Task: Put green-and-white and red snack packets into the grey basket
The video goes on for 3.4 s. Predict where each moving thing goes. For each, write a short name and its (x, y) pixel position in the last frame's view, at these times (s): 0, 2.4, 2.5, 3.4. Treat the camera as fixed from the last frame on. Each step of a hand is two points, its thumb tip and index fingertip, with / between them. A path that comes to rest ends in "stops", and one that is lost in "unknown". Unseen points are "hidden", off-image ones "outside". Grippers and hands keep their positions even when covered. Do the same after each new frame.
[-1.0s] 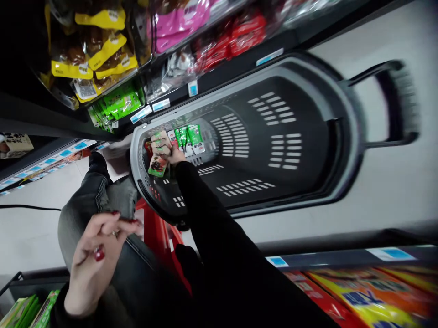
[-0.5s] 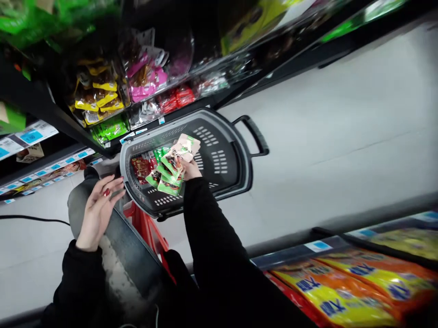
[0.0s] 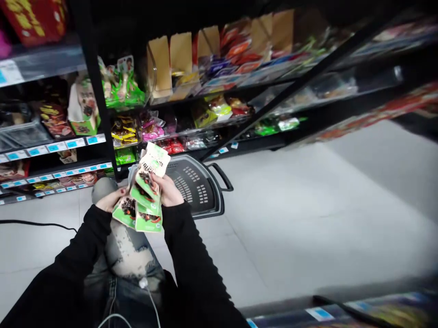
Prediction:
bunch of green-and-white snack packets: (144, 190) (120, 214) (120, 205) (115, 222)
right hand: (149, 174)/(149, 169) (116, 197)/(125, 186) (125, 191)/(130, 183) (122, 217)/(125, 216)

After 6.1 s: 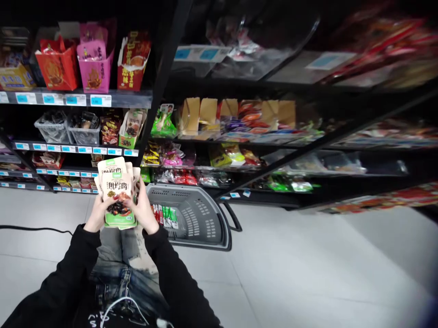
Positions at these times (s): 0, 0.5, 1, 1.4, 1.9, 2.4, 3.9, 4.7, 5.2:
bunch of green-and-white snack packets: (118, 192) (106, 178) (106, 179) (102, 189) (104, 190) (103, 191) (116, 183) (112, 188) (110, 192)
green-and-white snack packet: hidden (121, 168) (124, 153) (134, 120) (132, 121) (132, 116) (132, 119) hidden hidden
green-and-white snack packet: hidden hidden hidden hidden hidden hidden (129, 153) (135, 118) (134, 121)
left hand: (120, 196)/(118, 190) (107, 179)/(108, 178) (107, 178)/(105, 173) (99, 186)/(96, 182) (101, 188)/(100, 183) (100, 189)/(99, 184) (112, 175)/(114, 175) (103, 180)/(105, 183) (103, 183)/(106, 185)
right hand: (129, 194)/(136, 175) (129, 177)/(132, 179) (133, 167)/(135, 170) (140, 127)/(141, 127) (137, 122)/(139, 123) (130, 125)/(134, 125) (138, 156)/(140, 158) (147, 121)/(146, 122) (138, 126)/(140, 124)

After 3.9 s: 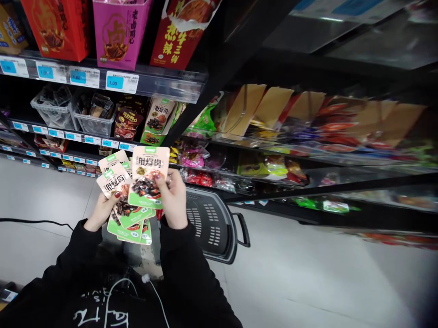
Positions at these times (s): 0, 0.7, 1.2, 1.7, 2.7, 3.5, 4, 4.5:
bunch of green-and-white snack packets: (124, 200) (118, 202) (116, 207) (116, 206) (130, 200) (126, 201) (116, 204) (115, 201)
green-and-white snack packet: (149, 176) (164, 114) (158, 110) (159, 112) (162, 117) (162, 117) hidden hidden
green-and-white snack packet: hidden hidden hidden hidden (145, 194) (185, 144) (164, 110) (165, 113)
green-and-white snack packet: hidden hidden hidden hidden hidden (127, 195) (119, 197) (117, 195)
left hand: (120, 192)/(122, 186) (109, 193)/(110, 191) (108, 198)/(112, 195) (108, 199)/(112, 196) (129, 202)/(127, 194) (121, 202)/(119, 195) (112, 202)/(110, 197) (111, 200)/(110, 196)
right hand: (158, 173)/(160, 174) (179, 119)/(177, 118) (162, 117)/(165, 112) unknown

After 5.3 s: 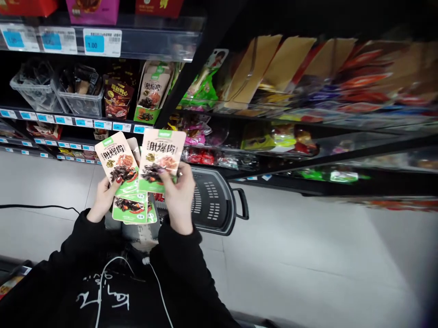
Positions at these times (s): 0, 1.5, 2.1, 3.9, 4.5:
bunch of green-and-white snack packets: (125, 178) (107, 182) (111, 184) (161, 185) hidden
green-and-white snack packet: (160, 160) (152, 81) (151, 83) hidden hidden
green snack display box: (151, 101) (151, 101) (144, 99) (200, 189) (207, 188)
left hand: (120, 178)/(121, 177) (99, 179)/(102, 177) (103, 180)/(106, 177) (161, 184)/(157, 180) unknown
right hand: (159, 170)/(164, 167) (145, 98)/(150, 95) (142, 109)/(141, 103) (194, 200)/(191, 202) (191, 192)/(191, 196)

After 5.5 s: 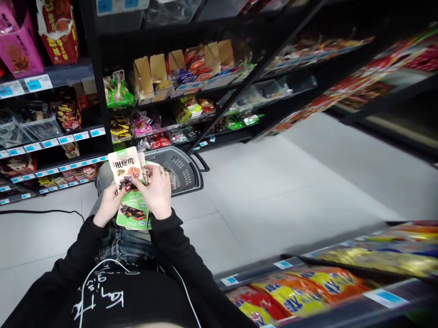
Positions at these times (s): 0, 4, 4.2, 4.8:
bunch of green-and-white snack packets: (131, 188) (142, 163) (140, 165) (134, 169)
left hand: (128, 187)/(128, 184) (139, 162)/(137, 163) (135, 162)/(133, 163) (133, 173)/(130, 167)

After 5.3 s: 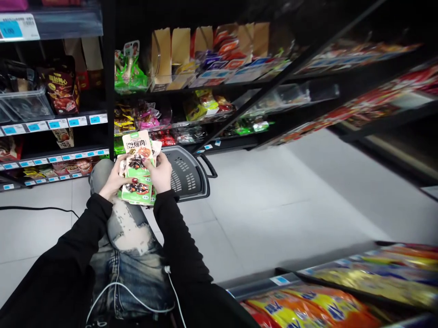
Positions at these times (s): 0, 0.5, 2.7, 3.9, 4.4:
bunch of green-and-white snack packets: (139, 169) (136, 179) (125, 159) (123, 163) (129, 161)
green-and-white snack packet: (138, 153) (151, 146) (150, 173) (151, 171) (144, 175)
left hand: (137, 180)/(130, 156) (136, 175)/(134, 158) (117, 158)/(113, 153) (123, 165)/(115, 152) (126, 163)/(118, 152)
right hand: (145, 160)/(151, 153) (159, 156)/(163, 146) (147, 170)/(147, 172) (153, 173)/(153, 172) (141, 176)/(143, 174)

